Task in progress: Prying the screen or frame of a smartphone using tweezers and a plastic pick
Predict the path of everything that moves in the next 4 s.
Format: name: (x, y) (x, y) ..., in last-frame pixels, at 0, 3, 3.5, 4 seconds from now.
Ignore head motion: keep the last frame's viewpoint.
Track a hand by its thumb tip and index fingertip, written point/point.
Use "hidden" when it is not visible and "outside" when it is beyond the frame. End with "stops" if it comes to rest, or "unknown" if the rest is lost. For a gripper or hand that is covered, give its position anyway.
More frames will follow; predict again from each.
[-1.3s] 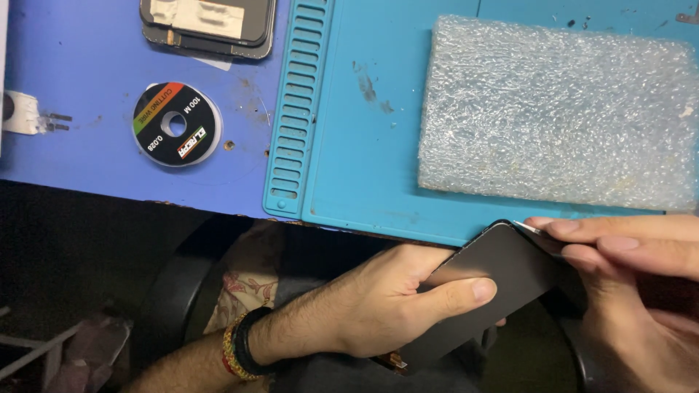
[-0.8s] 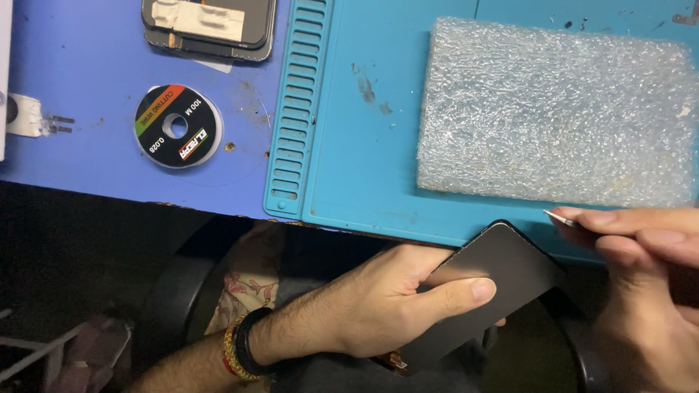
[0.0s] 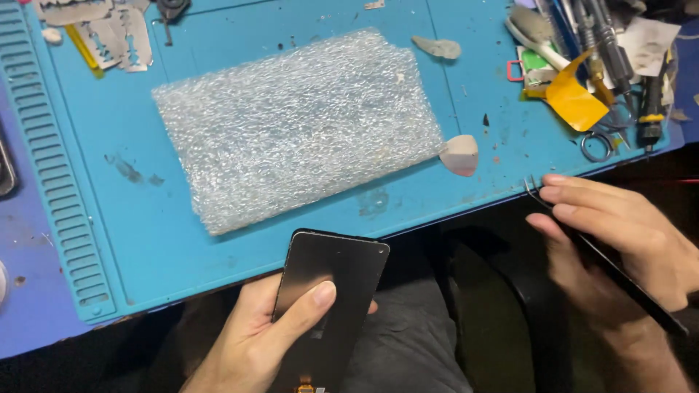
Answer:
black smartphone screen: (325, 314) (362, 290) (319, 337) (271, 337)
black curved-tip tweezers: (606, 262) hidden hidden (531, 342)
left hand: (328, 288)/(363, 299) (354, 289)/(379, 282) (329, 313)/(357, 309) (264, 320)/(287, 332)

